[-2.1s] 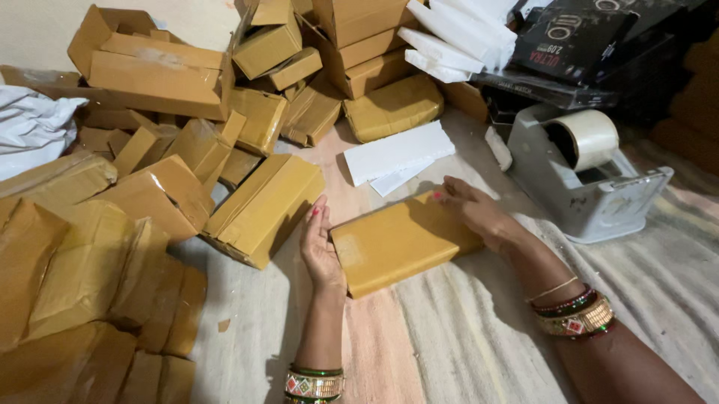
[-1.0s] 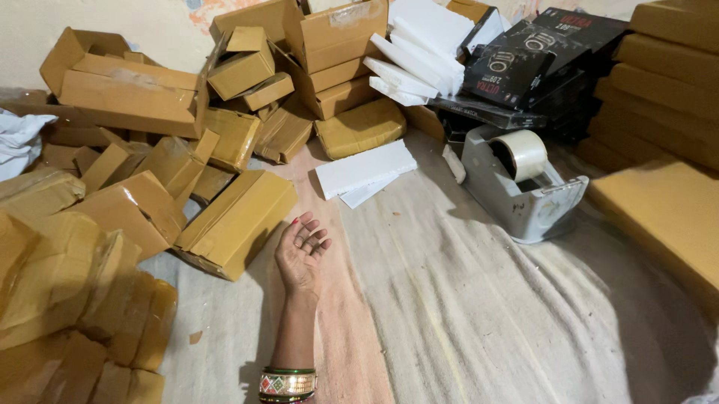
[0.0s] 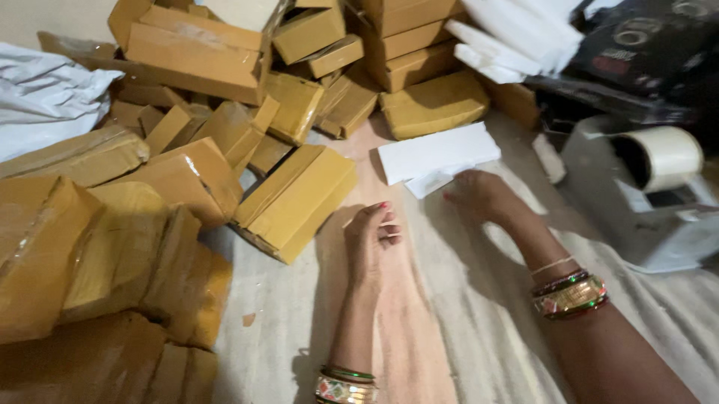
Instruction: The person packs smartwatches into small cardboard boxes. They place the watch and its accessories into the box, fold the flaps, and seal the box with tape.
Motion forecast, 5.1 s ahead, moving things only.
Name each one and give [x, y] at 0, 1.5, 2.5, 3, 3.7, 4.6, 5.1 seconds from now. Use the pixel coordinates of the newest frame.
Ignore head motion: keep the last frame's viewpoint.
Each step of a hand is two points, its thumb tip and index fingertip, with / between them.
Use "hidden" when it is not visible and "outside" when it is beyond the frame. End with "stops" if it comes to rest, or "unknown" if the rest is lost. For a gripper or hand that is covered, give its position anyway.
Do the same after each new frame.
flat brown cardboard box with end flaps: [346, 103] [352, 83] [382, 126] [389, 197] [409, 183] [406, 153] [406, 153]
black smartwatch box: [607, 103] [607, 103] [607, 103] [607, 103] [609, 84] [460, 190] [488, 175]
left hand: [382, 208]/[387, 206] [361, 100]/[355, 102] [364, 165]/[367, 166] [340, 217]/[343, 226] [361, 184]/[358, 205] [385, 172]/[393, 185] [428, 189]/[425, 173]
right hand: [442, 195]/[455, 171] [444, 215]/[445, 181] [457, 177]/[457, 165] [501, 141]/[505, 140] [630, 101]/[637, 90] [518, 172]/[527, 146] [574, 125]/[542, 138]

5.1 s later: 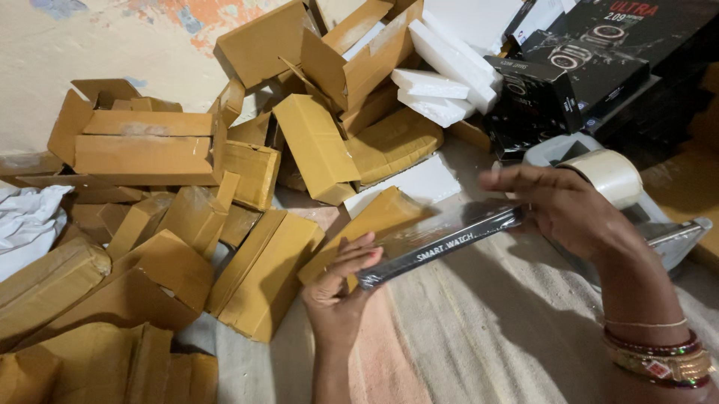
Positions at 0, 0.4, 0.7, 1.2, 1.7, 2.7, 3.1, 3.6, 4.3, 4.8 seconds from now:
flat brown cardboard box with end flaps: [365, 230] [357, 248] [373, 249] [365, 319] [354, 315] [351, 332] [353, 330] [351, 333] [356, 308] [363, 310]
black smartwatch box: [444, 241] [444, 223] [456, 177] [473, 165] [471, 186] [468, 224] [468, 227] [465, 226] [451, 215] [451, 225]
left hand: [386, 270]/[377, 260] [397, 288]/[351, 221] [380, 295]/[347, 234] [342, 311]/[330, 280] [433, 275]/[390, 240] [448, 308]/[401, 253] [448, 315]/[396, 253] [439, 351]/[390, 248] [420, 307]/[362, 220] [434, 320]/[378, 218]
right hand: [515, 181]/[490, 192] [510, 185]/[503, 164] [533, 161]/[529, 135] [558, 147]/[557, 117] [532, 162]/[536, 130] [520, 184]/[518, 153] [520, 183]/[519, 162] [513, 194]/[515, 165] [510, 184]/[509, 157] [506, 196]/[494, 173]

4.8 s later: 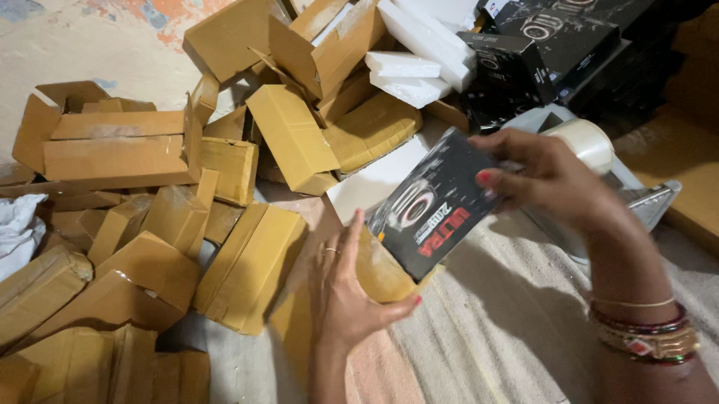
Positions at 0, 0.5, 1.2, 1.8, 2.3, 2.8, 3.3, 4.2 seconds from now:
flat brown cardboard box with end flaps: [346, 297] [346, 286] [347, 290] [346, 318] stops
black smartwatch box: [433, 208] [381, 238] [386, 248] [416, 264] [411, 264] hidden hidden hidden
left hand: [418, 302]/[356, 205] [407, 283]/[340, 203] [416, 292]/[371, 221] [431, 299]/[395, 239] [430, 295]/[383, 238] [416, 320]/[364, 227] [398, 325]/[365, 242] [397, 324]/[372, 238]
right hand: [481, 174]/[470, 152] [392, 249]/[385, 230] [412, 267]/[405, 264] [431, 253]/[420, 231] [421, 262]/[416, 242] [413, 271]/[411, 249] [410, 263]/[407, 244] [418, 273]/[416, 257]

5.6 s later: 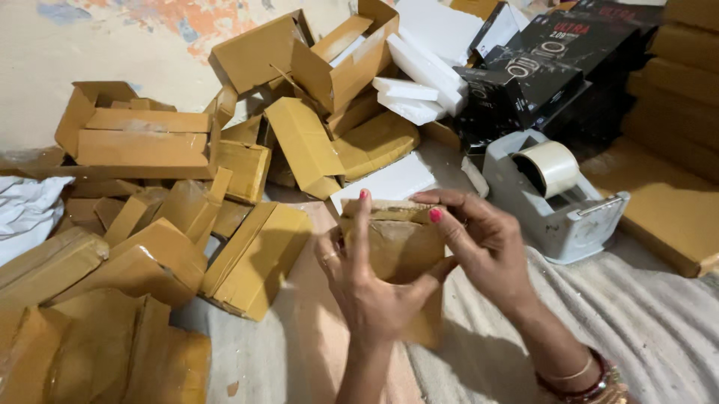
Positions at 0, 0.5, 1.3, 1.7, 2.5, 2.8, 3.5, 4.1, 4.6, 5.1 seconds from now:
flat brown cardboard box with end flaps: [395, 267] [423, 277] [430, 278] [433, 278] [431, 282] [427, 280] [424, 276] [428, 277] [423, 285] [421, 292]
left hand: [433, 266]/[363, 199] [408, 247]/[389, 221] [447, 267]/[429, 242] [448, 280]/[430, 258] [436, 262]/[422, 236] [435, 262]/[416, 232] [429, 258]/[396, 230] [414, 263]/[400, 235] [396, 275]/[400, 237] [403, 247]/[384, 215]
right hand: [439, 219]/[424, 201] [456, 229]/[441, 220] [459, 232]/[444, 219] [450, 244]/[436, 225] [456, 267]/[437, 242] [590, 201]/[603, 183] [637, 219]/[638, 223] [610, 217]/[615, 217] [415, 252]/[419, 241] [415, 272]/[420, 236]

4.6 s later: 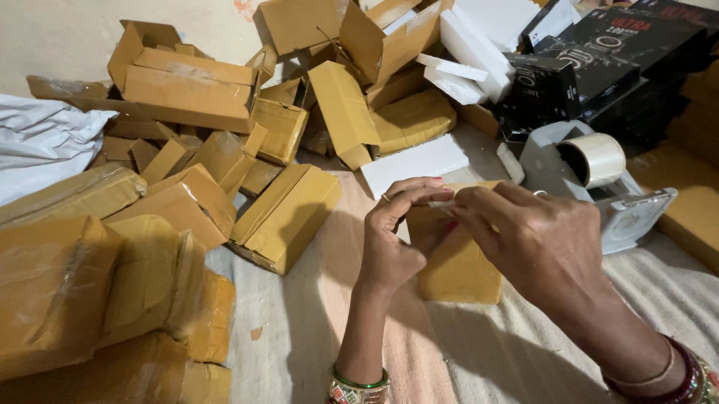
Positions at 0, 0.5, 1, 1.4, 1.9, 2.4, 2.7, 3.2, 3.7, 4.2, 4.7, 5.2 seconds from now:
flat brown cardboard box with end flaps: [456, 247] [456, 251] [455, 253] [456, 249] [445, 231] [435, 238] [421, 239] [439, 237] outside [674, 183] stops
black smartwatch box with lift-off lid: [539, 88] [539, 88] [539, 88] [539, 88] [539, 88] [539, 88] [539, 88] [539, 88] [539, 88] [539, 88] [539, 88] [526, 94]
left hand: [431, 234]/[443, 197] [446, 205]/[431, 174] [443, 212]/[439, 198] [445, 212]/[440, 199] [407, 206]/[378, 153] [386, 213]/[374, 206] [387, 223]/[372, 202] [392, 227]/[366, 192] [360, 214]/[376, 194] [367, 218]/[372, 210] [376, 218]/[379, 211] [387, 218]/[388, 214]
right hand: [457, 211]/[461, 202] [458, 227]/[470, 192] [459, 212]/[458, 199] [463, 217]/[469, 195] [453, 244]/[468, 193] [420, 249]/[431, 202] [446, 228]/[480, 192] [485, 290]/[493, 191] outside [638, 193]/[679, 163] [446, 175]/[451, 158] [530, 130]/[536, 105]

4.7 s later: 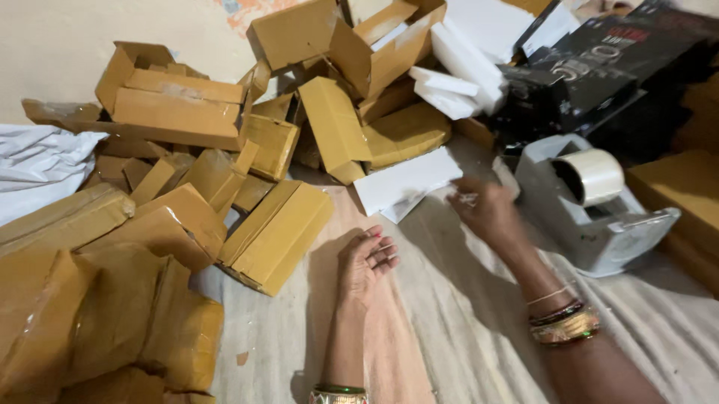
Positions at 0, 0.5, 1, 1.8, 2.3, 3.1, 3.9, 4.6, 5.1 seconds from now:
black smartwatch box with lift-off lid: [530, 99] [529, 109] [532, 110] [404, 257] [414, 237] [416, 225] [460, 204] stops
white plastic tray: hidden hidden hidden hidden hidden [393, 257] [405, 235] [351, 236] [366, 249]
smartwatch body: hidden hidden hidden hidden hidden [364, 216] [440, 213] [512, 211] [512, 211]
black watch strap: hidden hidden hidden hidden hidden [428, 273] [428, 264] [429, 257] [429, 257]
white charging cable: hidden hidden hidden hidden hidden [408, 284] [430, 273] [448, 263] [445, 247]
left hand: [374, 238]/[378, 231] [387, 238]/[387, 233] [392, 232]/[393, 231] [366, 239]/[366, 232] [392, 231]/[382, 206] [353, 230]/[378, 224] [426, 236]/[393, 208] [347, 239]/[360, 216] [329, 229]/[365, 210]
right hand: [446, 196]/[451, 178] [534, 146]/[540, 121] [575, 98]/[571, 94] [444, 290]/[405, 217] [422, 245]/[414, 218] [423, 227]/[414, 209] [436, 243]/[440, 223] [443, 236]/[450, 232] [433, 233]/[439, 234]

